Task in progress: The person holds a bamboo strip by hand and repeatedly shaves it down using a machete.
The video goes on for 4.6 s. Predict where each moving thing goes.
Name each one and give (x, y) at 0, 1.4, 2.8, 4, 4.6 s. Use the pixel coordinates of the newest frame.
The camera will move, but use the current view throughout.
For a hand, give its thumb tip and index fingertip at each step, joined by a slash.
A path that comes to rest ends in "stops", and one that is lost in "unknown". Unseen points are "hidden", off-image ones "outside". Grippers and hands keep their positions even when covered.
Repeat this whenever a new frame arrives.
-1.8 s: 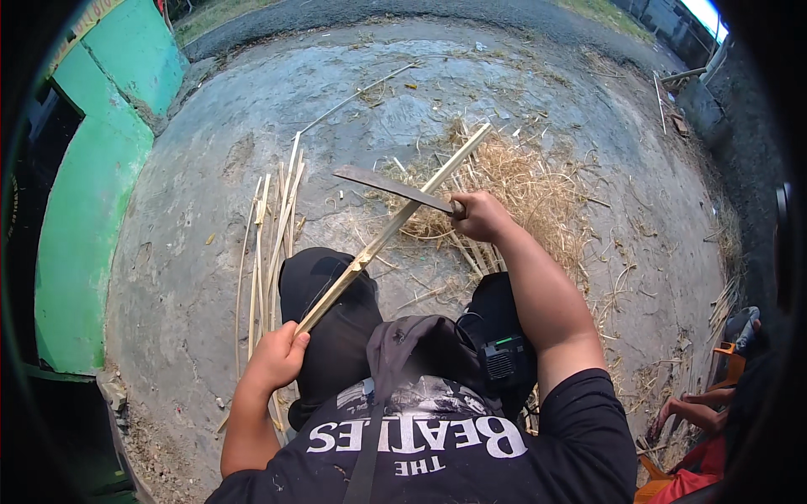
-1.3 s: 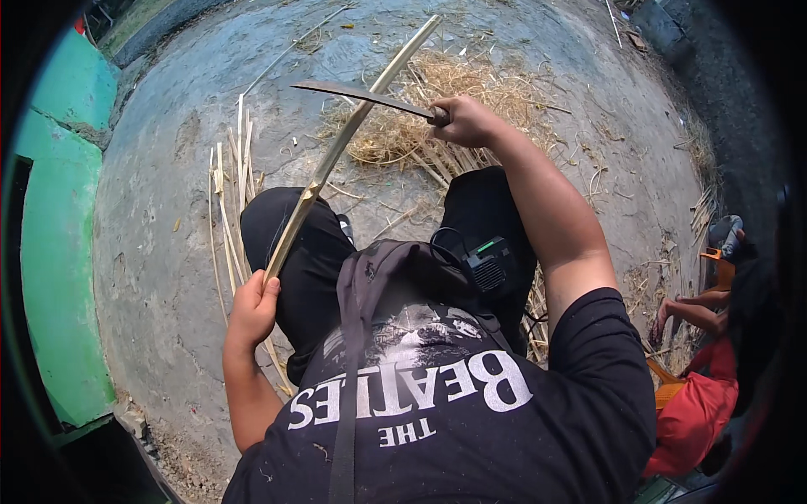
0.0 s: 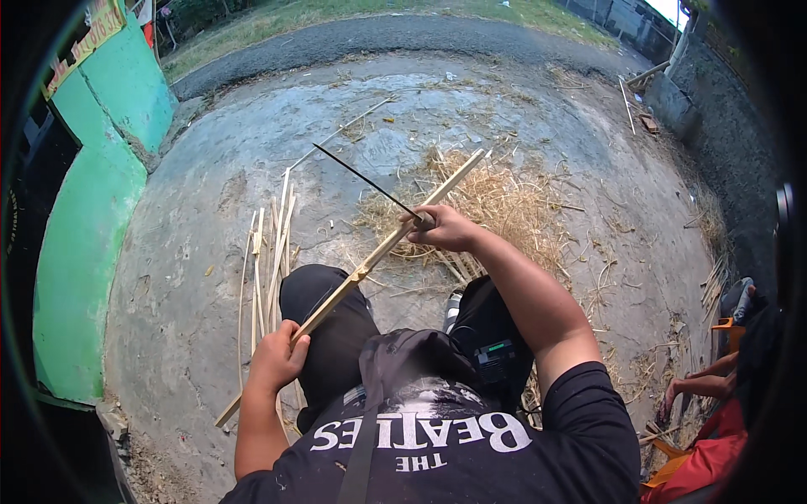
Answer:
long bamboo strip: (368, 266) (358, 267) (358, 263) (362, 247) (360, 252)
machete: (376, 188) (376, 188) (373, 181) (365, 216) (365, 214)
right hand: (408, 238)/(401, 219) (409, 243)/(402, 223) (411, 235)/(406, 215) (421, 235)/(422, 232) (427, 229)/(427, 225)

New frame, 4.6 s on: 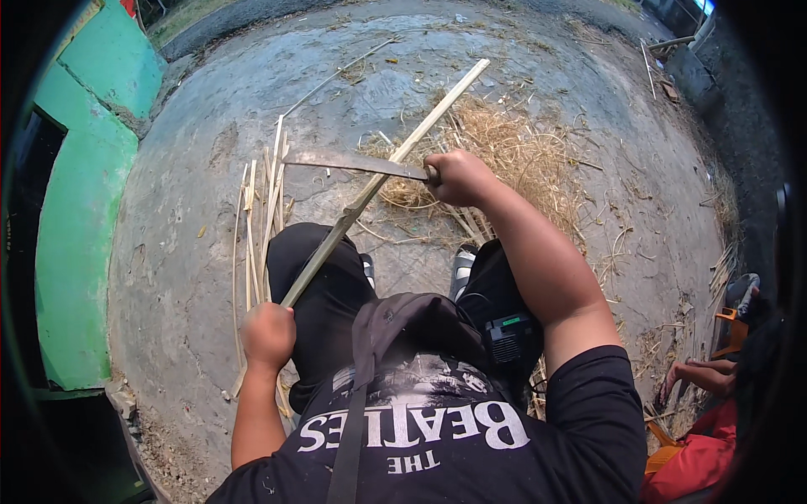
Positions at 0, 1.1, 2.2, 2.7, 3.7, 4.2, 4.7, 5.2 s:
long bamboo strip: (358, 208) (355, 206) (338, 201) (349, 207) (350, 200) (355, 211) (353, 220) (358, 210)
machete: (363, 164) (364, 171) (361, 185) (352, 180) (352, 167) (380, 146) (351, 206) (351, 185)
right hand: (436, 182)/(436, 177) (432, 191)/(433, 187) (429, 188)/(431, 185) (421, 192)/(424, 187) (418, 199)/(421, 193) (435, 180)/(436, 175) (424, 204)/(427, 194) (423, 200)/(422, 191)

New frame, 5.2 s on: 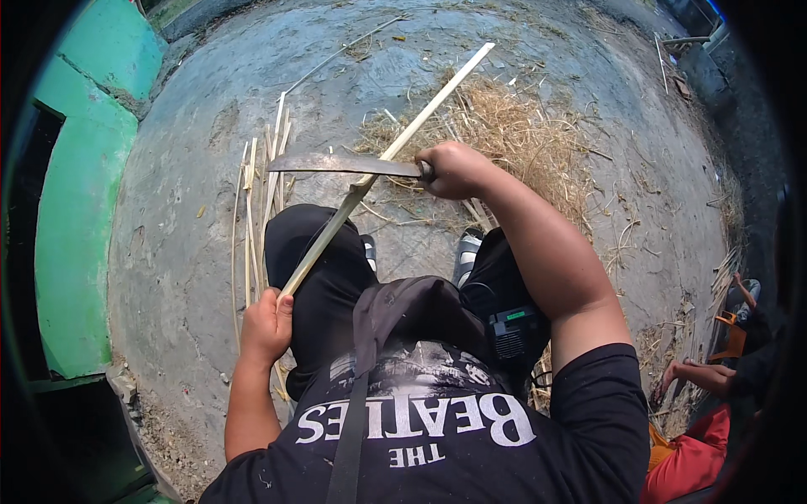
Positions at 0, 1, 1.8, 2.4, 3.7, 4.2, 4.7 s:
long bamboo strip: (359, 192) (356, 193) (363, 189) (347, 204) (348, 223) (353, 213) (350, 213)
machete: (352, 165) (382, 124) (420, 87) (364, 138) (365, 166) (399, 120) (390, 109)
left hand: (289, 296)/(281, 306) (290, 297)/(283, 303) (292, 297)/(282, 303) (284, 324)/(277, 329) (282, 336)/(275, 336) stops
right hand: (427, 182)/(427, 172) (441, 165)/(442, 159) (447, 152)/(454, 148) (434, 165)/(443, 158) (435, 178)/(440, 169) (445, 164)/(452, 159) (441, 164)/(445, 157)

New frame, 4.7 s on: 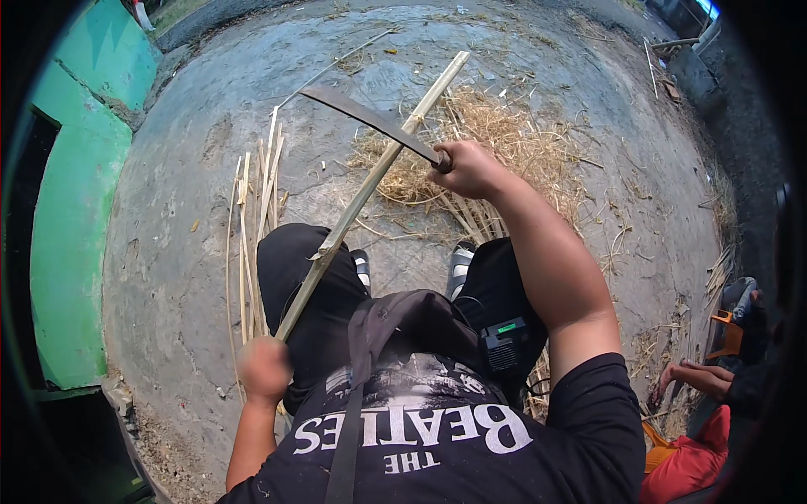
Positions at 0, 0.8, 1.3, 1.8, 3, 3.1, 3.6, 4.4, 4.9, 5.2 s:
long bamboo strip: (343, 227) (321, 232) (330, 236) (327, 235) (332, 234) (331, 238) (328, 235) (328, 234) (324, 239) (324, 239)
machete: (381, 123) (419, 93) (383, 136) (350, 194) (402, 115) (365, 160) (365, 177) (439, 78) (446, 79) (449, 84)
left hand: (280, 347)/(272, 348) (261, 368)/(260, 373) (257, 366)/(252, 369) (257, 363)/(251, 365) (252, 356)/(248, 361) (250, 356)/(246, 363) (251, 354)/(248, 362) (253, 356)/(247, 361) stops
right hand: (432, 178)/(437, 170) (448, 156)/(453, 149) (436, 178)/(440, 171) (426, 191)/(429, 180) (450, 158)/(450, 153) (438, 175)/(440, 170) (445, 176)/(449, 171) (462, 148)/(468, 141) (463, 145)/(472, 142) (463, 149)/(474, 145)

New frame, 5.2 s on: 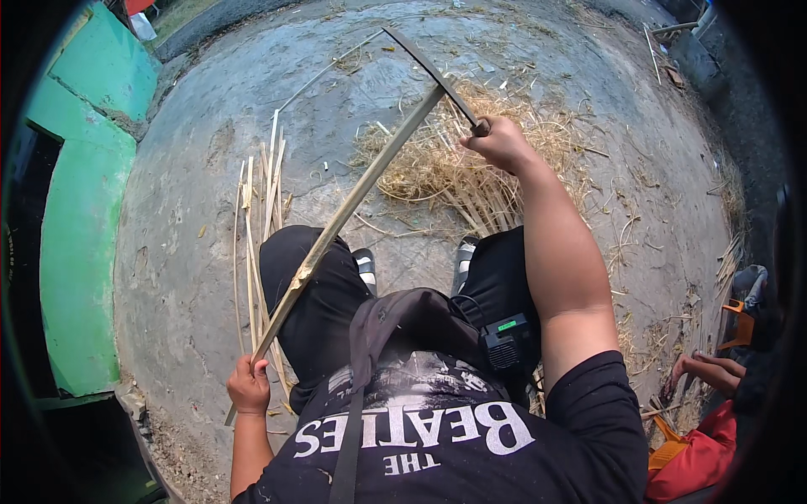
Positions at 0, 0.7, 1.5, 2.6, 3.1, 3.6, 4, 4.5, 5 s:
long bamboo strip: (325, 241) (330, 253) (332, 248) (330, 246) (331, 247) (332, 242) (331, 242) (328, 244) (313, 229)
machete: (440, 79) (380, 135) (359, 161) (360, 155) (360, 170) (420, 86) (402, 106) (464, 69) (450, 60)
left hand: (264, 361)/(254, 361) (261, 363)/(256, 370) (263, 359)/(256, 376) (268, 360)/(260, 373) (270, 360)/(262, 372) (271, 358)/(262, 370) (272, 358)/(263, 371) (272, 358)/(264, 371) (261, 358)/(270, 379)
right hand: (459, 144)/(470, 140) (440, 172)/(447, 161) (428, 193)/(430, 181) (435, 183)/(434, 175) (440, 177)/(441, 174) (446, 160)/(455, 156) (446, 164)/(453, 157) (473, 132)/(482, 132) (456, 122)/(472, 126)

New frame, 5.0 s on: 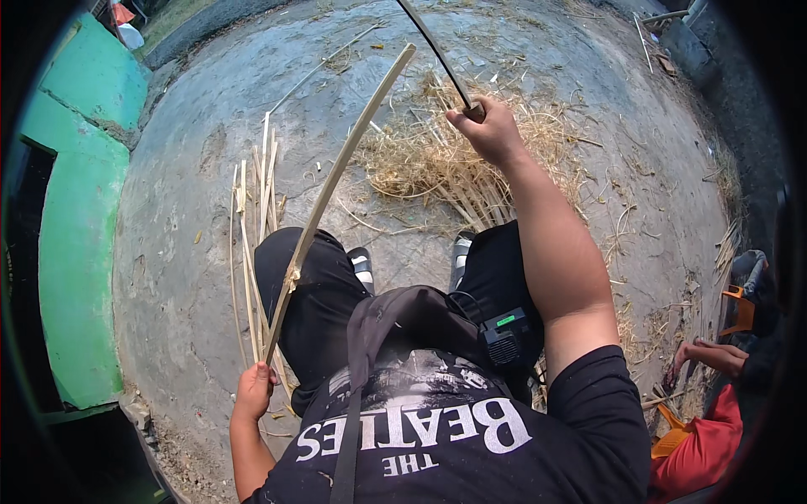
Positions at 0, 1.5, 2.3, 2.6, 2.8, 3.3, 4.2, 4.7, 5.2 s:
long bamboo strip: (309, 229) (335, 250) (312, 244) (312, 243) (312, 244) (317, 246) (319, 244) (311, 243) (298, 191)
machete: (440, 54) (507, 72) (402, 92) (407, 91) (377, 120) (405, 110) (422, 88) (461, 78) (390, 80)
left hand: (261, 361)/(272, 382) (248, 370)/(253, 392) (243, 363)/(245, 383) (243, 360)/(243, 378) (241, 361)/(240, 379) (244, 363)/(238, 378) (248, 360)/(240, 378) (252, 362)/(249, 378) (253, 310)/(263, 338)
right hand: (448, 116)/(465, 119) (476, 94)/(483, 98) (439, 140)/(448, 137) (443, 147)/(450, 144) (440, 154)/(445, 149) (451, 160)/(453, 159) (453, 141)/(460, 138) (472, 130)/(479, 128) (436, 138)/(449, 121)

